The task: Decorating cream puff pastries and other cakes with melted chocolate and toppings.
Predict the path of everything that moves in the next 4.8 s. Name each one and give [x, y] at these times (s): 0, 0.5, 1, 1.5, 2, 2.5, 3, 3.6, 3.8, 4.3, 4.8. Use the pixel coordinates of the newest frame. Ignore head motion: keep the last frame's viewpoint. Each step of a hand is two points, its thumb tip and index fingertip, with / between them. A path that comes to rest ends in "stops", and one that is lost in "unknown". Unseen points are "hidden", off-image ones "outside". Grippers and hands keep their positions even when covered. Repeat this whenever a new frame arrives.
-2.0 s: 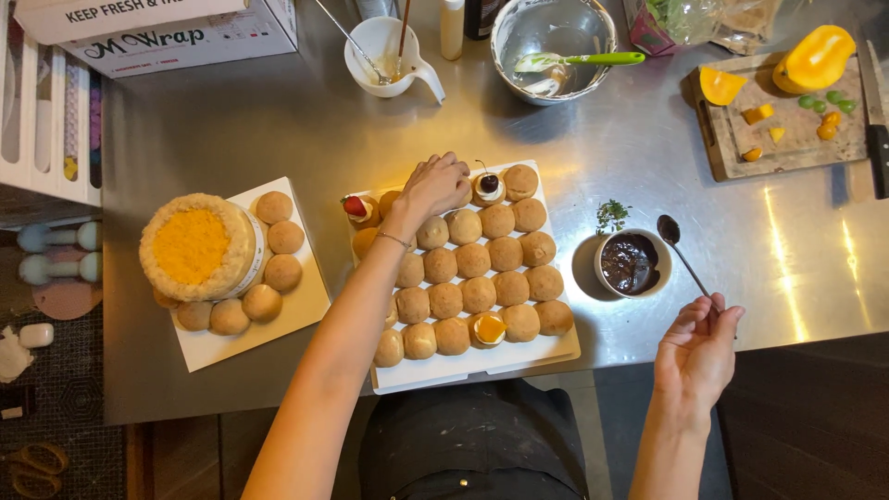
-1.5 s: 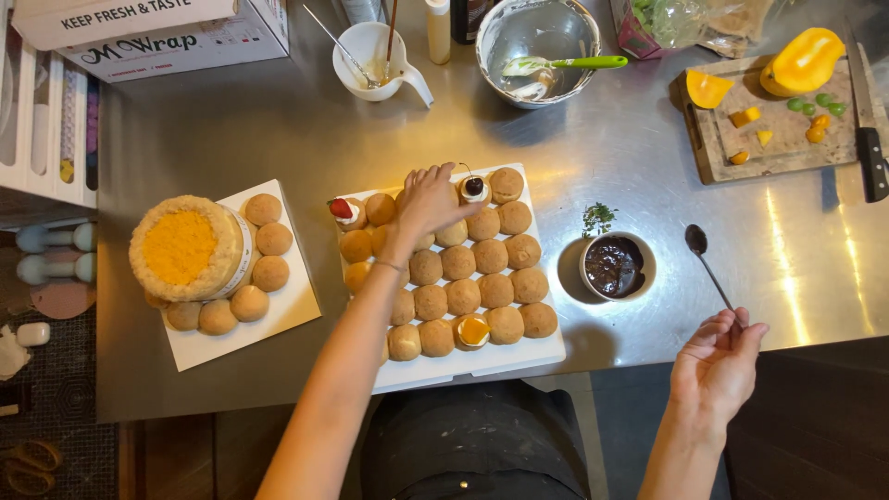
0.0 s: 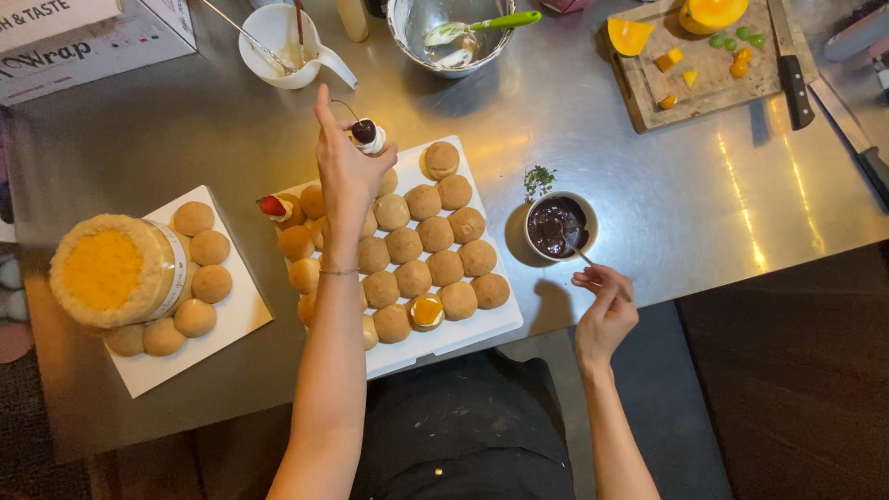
long thin metal spoon: [583, 257] [598, 241] [441, 189] [446, 186] [473, 176] [567, 205] [613, 214] [659, 220] [667, 232] [613, 265] [584, 259]
cherry-topped cream puff: [367, 136] [319, 140] [310, 143] [316, 142] [330, 148] [387, 160] [395, 169] [398, 161] stops
left hand: [392, 150]/[320, 84] [357, 151]/[273, 94] [359, 154]/[274, 100] [366, 153]/[289, 102] [376, 157]/[300, 105] [417, 170]/[359, 115] [419, 187]/[365, 128] [366, 105]/[381, 108] [381, 105]/[408, 128] [357, 128]/[360, 123] [376, 161]/[382, 155]
right hand: [604, 275]/[590, 268] [622, 264]/[606, 257] [428, 205]/[424, 197] [428, 197]/[426, 191] [473, 174]/[463, 178] [605, 222]/[573, 217] [656, 236]/[620, 227] [707, 258]/[670, 244] [713, 272]/[678, 256] [626, 271]/[606, 266] [457, 175]/[444, 139]

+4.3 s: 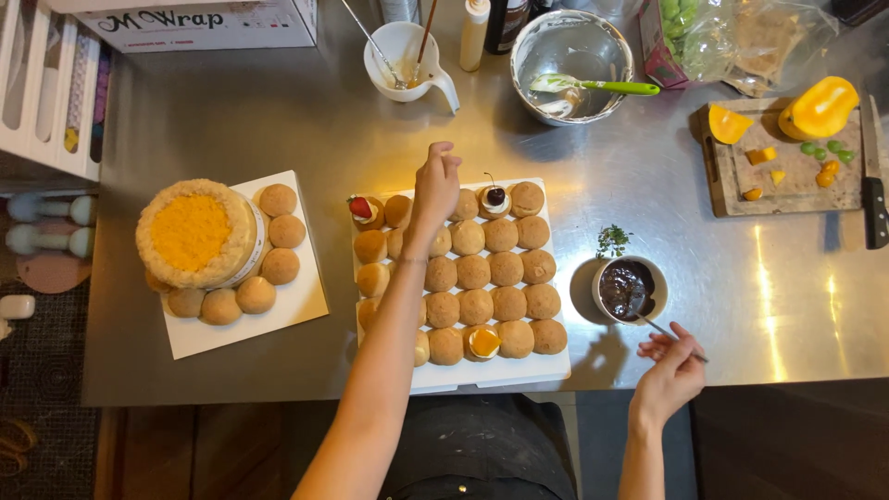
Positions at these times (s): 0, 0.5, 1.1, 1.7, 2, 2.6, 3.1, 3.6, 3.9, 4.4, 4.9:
long thin metal spoon: [660, 329] [627, 316] [627, 316] [627, 316] [627, 316] [611, 310] [625, 297] [542, 203] [539, 204] [547, 199] [579, 199]
plain cream puff: [526, 199] [526, 199] [514, 191] [526, 187] [519, 187] [540, 164] [562, 111] [524, 101] [524, 103] [529, 119] [527, 125]
left hand: [454, 154]/[453, 150] [459, 187]/[465, 183] [453, 190]/[462, 184] [492, 191]/[492, 179] [536, 196]/[524, 163] [547, 174]/[530, 138] [568, 95]/[563, 91] [534, 104]/[519, 97] [536, 108]/[517, 95] [545, 129]/[519, 100] [539, 139]/[521, 106]
right hand: [693, 339]/[668, 331] [546, 218]/[543, 183] [501, 210]/[487, 178] [617, 227]/[617, 209] [655, 336]/[652, 331] [652, 325]/[644, 320] [671, 318]/[654, 312] [579, 219]/[573, 216] [554, 222]/[554, 215] [568, 211]/[565, 208] [643, 213]/[619, 213]

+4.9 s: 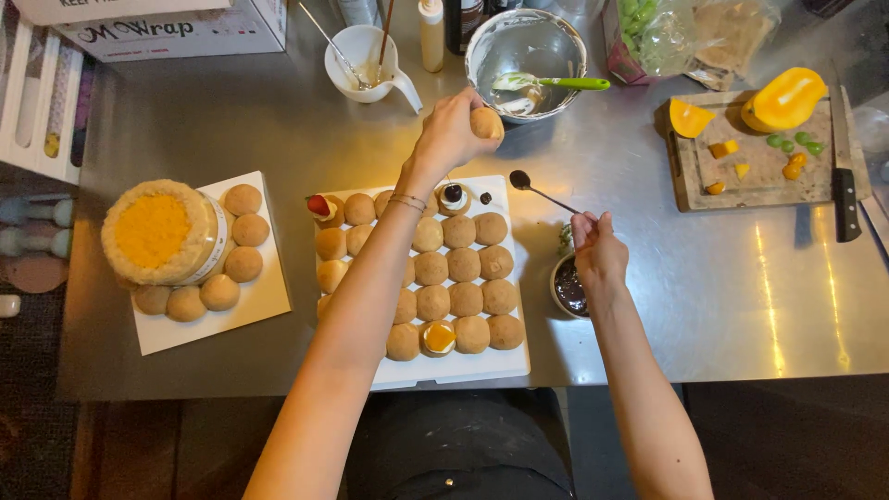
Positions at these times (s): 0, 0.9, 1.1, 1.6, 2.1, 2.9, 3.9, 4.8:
long thin metal spoon: [554, 201] [627, 316] [614, 308] [639, 317] [639, 317] [616, 295] [619, 290] [316, 265]
plain cream puff: [485, 126] [491, 188] [490, 189] [498, 195] [495, 202] stops
plain cream puff: [331, 243] [331, 243] [331, 243] [331, 243] [331, 243] [337, 234] [275, 277] [246, 258]
left hand: [498, 140]/[480, 108] [498, 188]/[489, 159] [449, 246]/[451, 222] [269, 329]/[272, 310] [351, 265]/[336, 250] [363, 243]/[327, 222] [248, 283]/[278, 264] [256, 257]/[283, 255]
right hand: [614, 215]/[591, 215] [650, 334]/[633, 342] [647, 312]/[632, 326] [498, 209]/[503, 177] [534, 201]/[542, 177] [648, 305]/[636, 306] [667, 320]/[652, 320] [340, 287]/[335, 281]

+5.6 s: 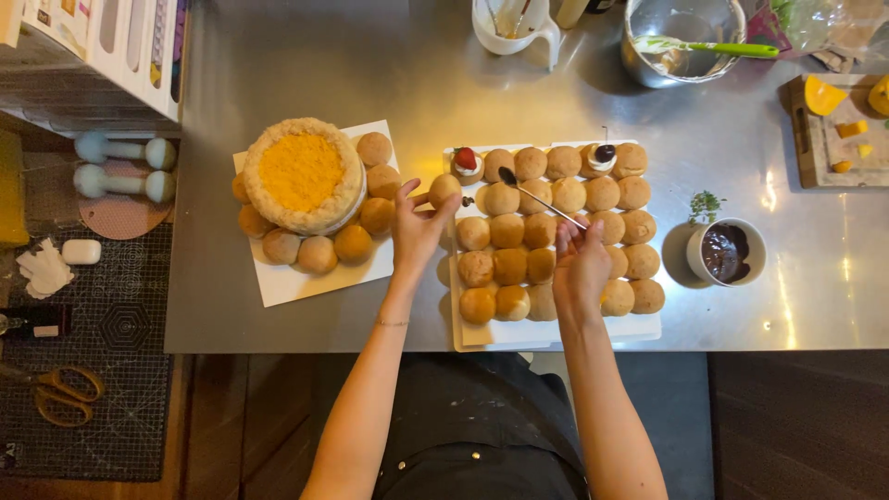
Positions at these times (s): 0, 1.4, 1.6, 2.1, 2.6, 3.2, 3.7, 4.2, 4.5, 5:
long thin metal spoon: [546, 204] [752, 280] [781, 277] [522, 252] [480, 254] [511, 247] [595, 250] [768, 281] [777, 275] [767, 294]
plain cream puff: [444, 192] [468, 202] stops
plain cream puff: [472, 233] [476, 231] [477, 226] [420, 226] [419, 232] [424, 229] [468, 239] [477, 240] stops
left hand: [450, 197]/[422, 181] [486, 242]/[457, 212] [485, 235]/[460, 213] [398, 229]/[422, 224] [402, 231]/[428, 228] [424, 235]/[428, 226] [480, 246]/[444, 215] [483, 239]/[449, 220] [461, 241]/[430, 232] [476, 281]/[443, 246]
right hand: [606, 225]/[581, 222] [807, 318]/[784, 305] [795, 318]/[794, 309] [571, 272]/[554, 268] [493, 282]/[491, 271] [542, 267]/[531, 263] [665, 282]/[636, 278] [836, 333]/[794, 312] [837, 307]/[806, 295] [791, 304]/[766, 297]

